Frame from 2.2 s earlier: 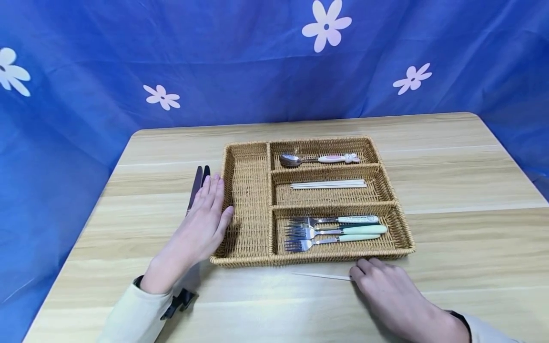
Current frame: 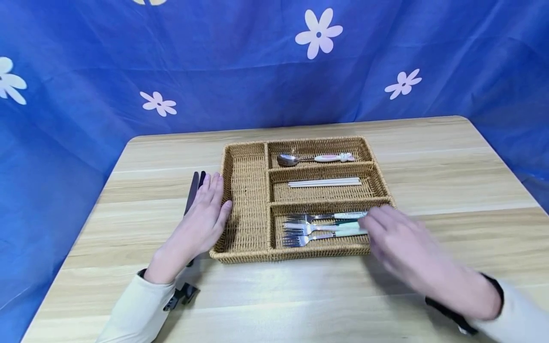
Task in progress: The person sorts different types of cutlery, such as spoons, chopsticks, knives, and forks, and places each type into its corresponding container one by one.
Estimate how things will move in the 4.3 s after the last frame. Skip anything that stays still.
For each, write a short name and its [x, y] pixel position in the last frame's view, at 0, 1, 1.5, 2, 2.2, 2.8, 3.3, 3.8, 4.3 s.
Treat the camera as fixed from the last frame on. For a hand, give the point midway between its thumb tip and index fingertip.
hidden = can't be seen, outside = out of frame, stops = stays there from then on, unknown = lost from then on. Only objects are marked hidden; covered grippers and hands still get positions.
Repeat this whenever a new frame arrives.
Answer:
white chopstick: [327, 227] [327, 184] stops
right hand: [353, 232] [339, 181] [338, 188] [341, 186] [338, 186] [365, 170] [370, 181] stops

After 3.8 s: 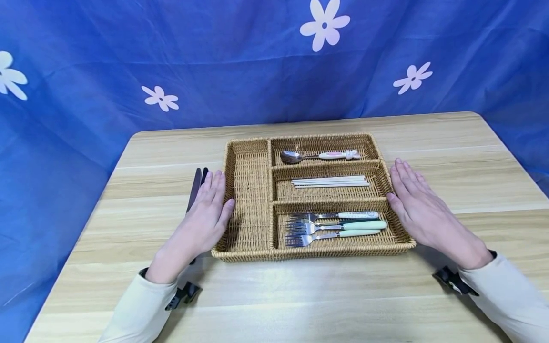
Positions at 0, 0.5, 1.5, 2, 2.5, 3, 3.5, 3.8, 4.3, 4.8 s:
silver table knife: [190, 206] [190, 206] [184, 219] [183, 219] [182, 213] [212, 192] [252, 195] [257, 197] stops
left hand: [213, 187] [199, 186] [167, 234] [169, 236] [171, 233] [203, 211] [240, 210] [244, 212] stops

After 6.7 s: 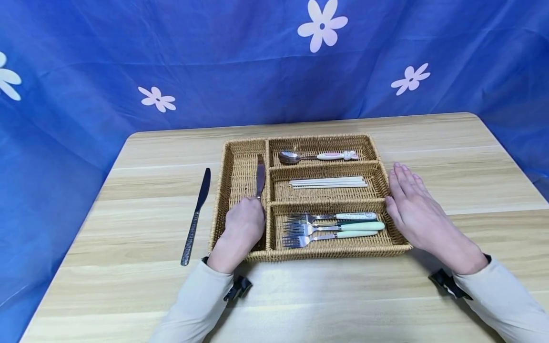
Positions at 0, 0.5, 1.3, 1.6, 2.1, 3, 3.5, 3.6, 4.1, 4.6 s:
left hand: [242, 215] [241, 216] [242, 216] [240, 211] [193, 191] [174, 227] [176, 230] [177, 231] [180, 235] [181, 238]

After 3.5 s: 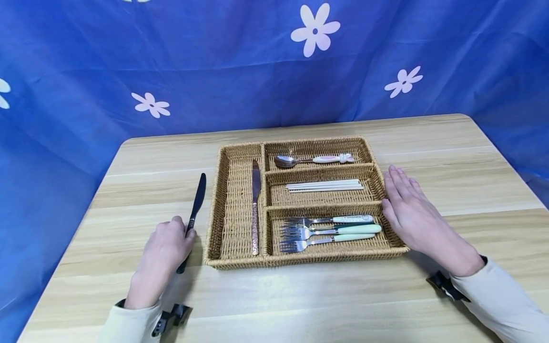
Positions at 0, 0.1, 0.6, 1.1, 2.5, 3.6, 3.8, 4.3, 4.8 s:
black table knife: [191, 222] [191, 222] [189, 225] [189, 229] [201, 194] [242, 195] stops
left hand: [171, 237] [172, 237] [176, 241] [176, 245] [186, 216] [230, 222] stops

